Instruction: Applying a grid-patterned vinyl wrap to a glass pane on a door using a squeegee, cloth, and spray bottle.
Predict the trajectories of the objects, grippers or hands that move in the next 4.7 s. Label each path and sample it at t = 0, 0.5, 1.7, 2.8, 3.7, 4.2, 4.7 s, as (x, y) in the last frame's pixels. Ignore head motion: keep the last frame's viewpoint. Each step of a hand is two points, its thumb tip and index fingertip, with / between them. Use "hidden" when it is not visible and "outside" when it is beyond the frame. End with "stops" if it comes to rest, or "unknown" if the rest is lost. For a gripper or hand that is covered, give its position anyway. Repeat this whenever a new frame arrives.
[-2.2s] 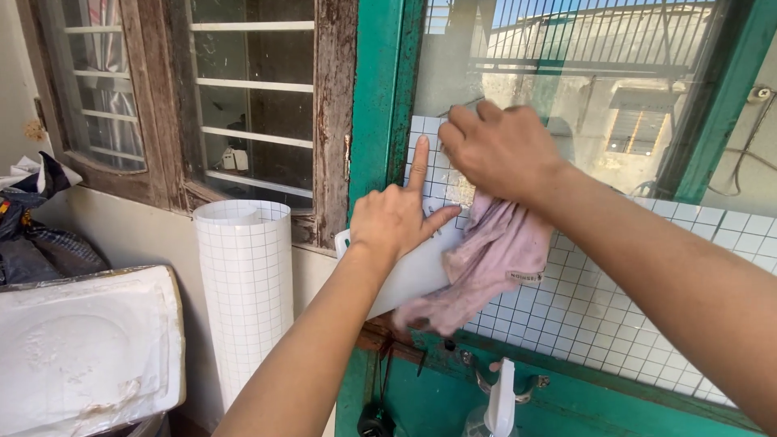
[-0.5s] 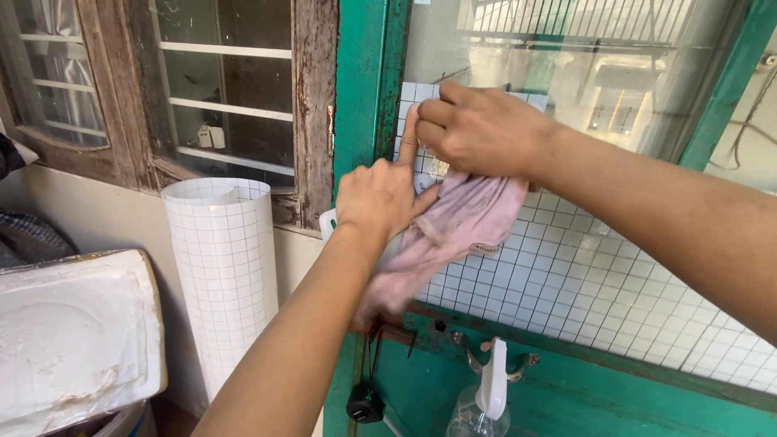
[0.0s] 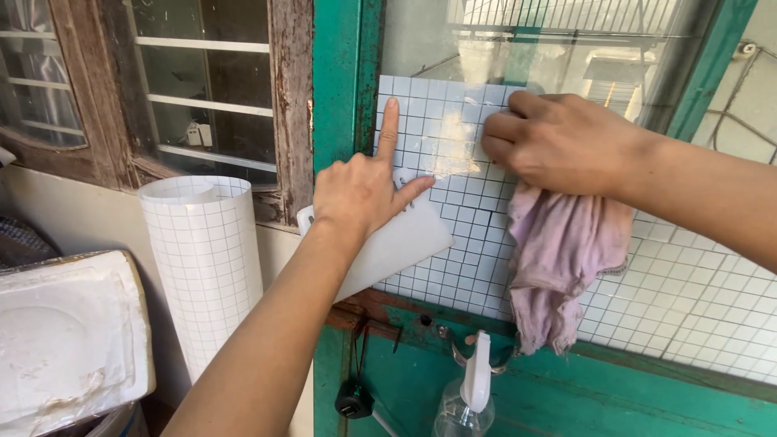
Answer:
pink cloth: (563, 249) (537, 221) (560, 215) (594, 249) (581, 270) (462, 216) (556, 223)
left hand: (432, 182)/(391, 102) (433, 179)/(390, 101) (436, 179)/(386, 100) (436, 181)/(388, 100) (439, 182)/(392, 101) (377, 178)/(390, 103) (437, 180)/(387, 101)
right hand: (496, 157)/(518, 150) (445, 122)/(446, 103) (471, 98)/(461, 79) (539, 144)/(545, 147) (531, 185)/(539, 181) (414, 110)/(426, 111) (514, 127)/(516, 110)

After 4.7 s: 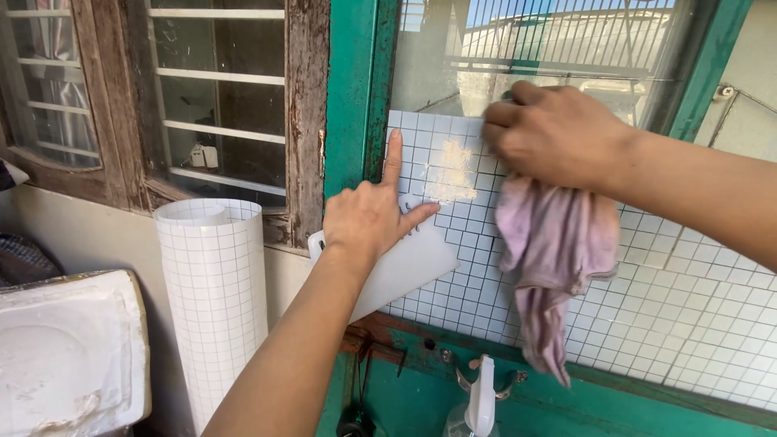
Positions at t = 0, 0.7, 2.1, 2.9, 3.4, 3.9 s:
pink cloth: (554, 249) (469, 268) (581, 281) (516, 236) (581, 254) (629, 264)
right hand: (512, 158)/(513, 143) (419, 177)/(423, 174) (519, 214)/(518, 191) (473, 134)/(471, 126) (543, 139)/(543, 137) (617, 171)/(564, 131)

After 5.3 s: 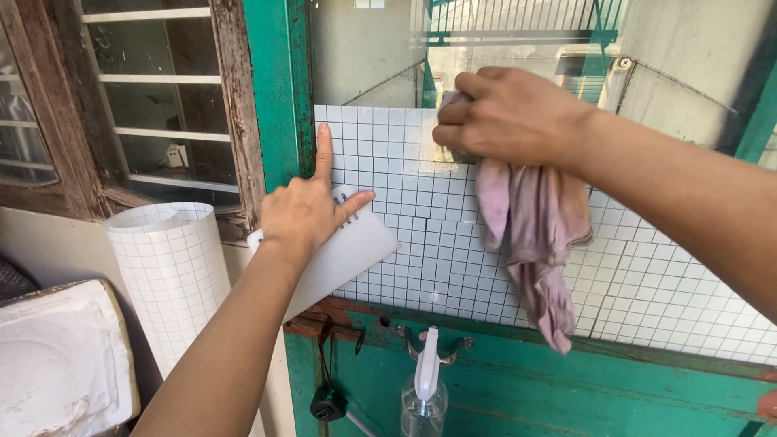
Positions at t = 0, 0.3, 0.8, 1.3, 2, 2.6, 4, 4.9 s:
pink cloth: (534, 225) (506, 236) (510, 249) (542, 269) (529, 276) (504, 279) stops
white slotted plastic squeegee: (333, 252) (331, 248) (331, 247) (333, 248) (333, 248) (368, 235) (375, 235) (363, 236)
left hand: (375, 194)/(323, 126) (375, 190)/(325, 125) (371, 191)/(322, 127) (373, 191)/(323, 126) (376, 192)/(324, 126) (421, 198)/(419, 137) (425, 199)/(412, 143) (390, 184)/(339, 127)
right hand: (476, 144)/(469, 137) (444, 175)/(447, 160) (456, 179)/(462, 167) (485, 182)/(453, 150) (490, 178)/(435, 158) (437, 181)/(426, 142) (432, 185)/(419, 141) (432, 188)/(421, 141)

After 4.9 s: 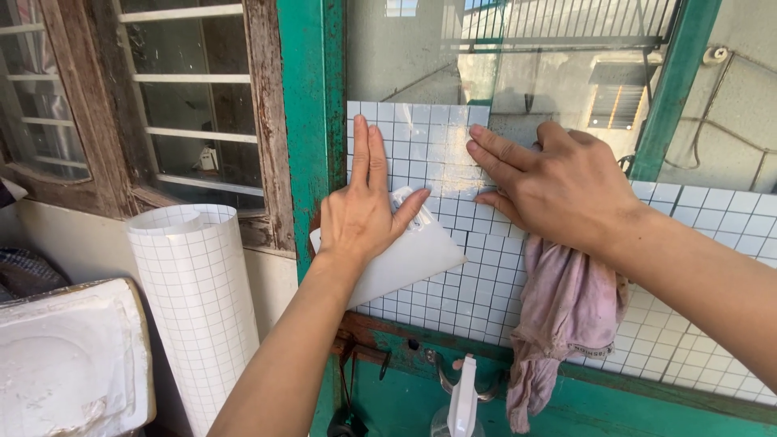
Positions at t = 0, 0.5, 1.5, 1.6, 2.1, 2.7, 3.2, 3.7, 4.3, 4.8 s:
pink cloth: (563, 310) (571, 312) (543, 308) (525, 298) (490, 289) stops
white slotted plastic squeegee: (395, 251) (383, 262) (335, 411) outside outside (255, 223) (282, 169) (275, 173) (289, 175) (295, 175)
clear spray bottle with white trigger: (460, 413) (460, 413) (460, 413) (460, 413) (464, 416) (307, 175) (296, 178) (290, 178) (303, 180) (307, 180)
left hand: (428, 193)/(373, 128) (442, 227)/(431, 161) (431, 372)/(431, 333) outside/(441, 371) (486, 426)/(467, 402) (338, 116)/(324, 101) (373, 89)/(340, 91) (369, 87)/(339, 75) (379, 90)/(351, 79) (381, 93)/(354, 77)
right hand: (480, 199)/(469, 144) (480, 201)/(482, 137) (471, 165)/(488, 120) (455, 152)/(486, 111) (441, 143)/(469, 117) (456, 146)/(466, 122) (446, 142)/(466, 129) (447, 144)/(465, 127) (456, 124)/(474, 129) (457, 121)/(475, 126)

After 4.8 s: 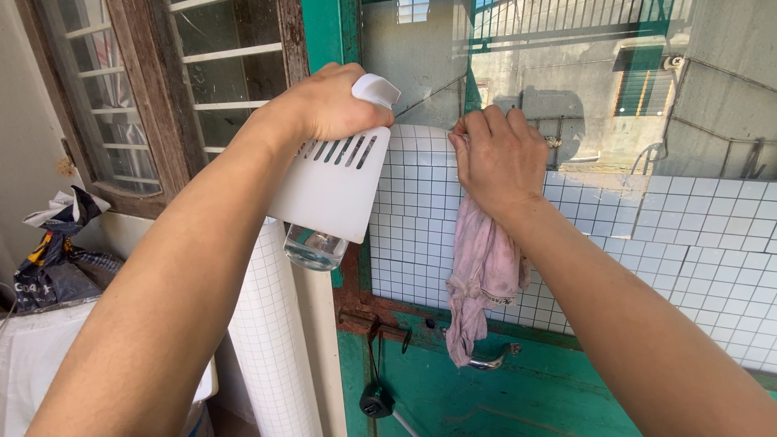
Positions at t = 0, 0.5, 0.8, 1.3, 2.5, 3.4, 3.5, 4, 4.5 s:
pink cloth: (484, 265) (484, 264) (483, 264) (484, 262) (504, 268) (507, 263) (510, 264) (655, 255) (585, 386)
white slotted plastic squeegee: (329, 181) (336, 179) (333, 178) (335, 180) (309, 256) outside outside outside (361, 423)
clear spray bottle with white trigger: (338, 185) (344, 184) (341, 183) (343, 181) (354, 211) (454, 403) (446, 398) (443, 375) (461, 409)
small grid-patterned vinyl piece: (422, 170) (425, 168) (423, 168) (426, 166) (406, 185) stops
left hand: (388, 119)/(370, 105) (398, 118)/(375, 112) (392, 115)/(374, 117) (392, 116)/(376, 112) (372, 203)/(371, 194) (470, 422)/(482, 370) (463, 413)/(466, 359) (471, 374)/(467, 350) (444, 424)/(449, 344)
right hand: (453, 132)/(468, 135) (456, 130)/(469, 131) (456, 129)/(470, 132) (457, 133)/(470, 118) (483, 179)/(492, 153) (499, 209)/(488, 182) (503, 208)/(496, 184) (731, 137)/(700, 118) (525, 284)/(547, 265)

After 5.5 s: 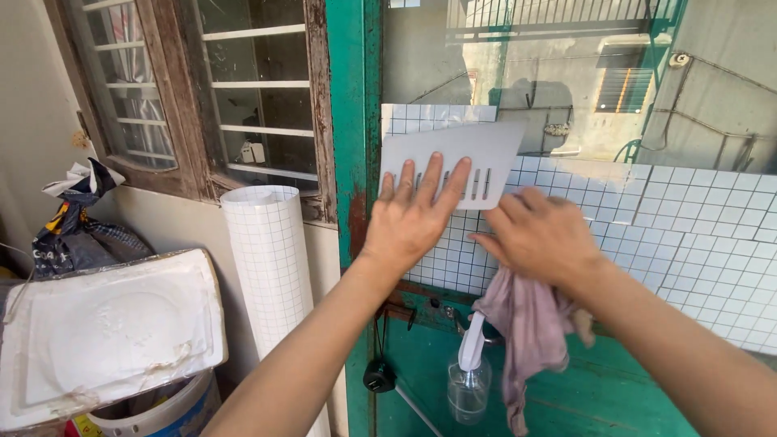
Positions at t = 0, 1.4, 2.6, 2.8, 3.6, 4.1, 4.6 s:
pink cloth: (528, 322) (500, 307) (502, 308) (501, 308) (515, 305) (517, 307) (508, 308)
white slotted plastic squeegee: (449, 166) (468, 123) (369, 83) (375, 87) (424, 70) (468, 73) (436, 79)
left hand: (449, 189)/(469, 161) (467, 156)/(486, 121) (350, 86)/(342, 63) (355, 92)/(350, 76) (406, 72)/(397, 46) (448, 76)/(441, 51) (385, 123)/(416, 88)
right hand: (477, 232)/(497, 213) (453, 212)/(483, 186) (449, 211)/(475, 145) (451, 214)/(480, 145) (483, 218)/(505, 196) (487, 219)/(506, 199) (468, 212)/(485, 140)

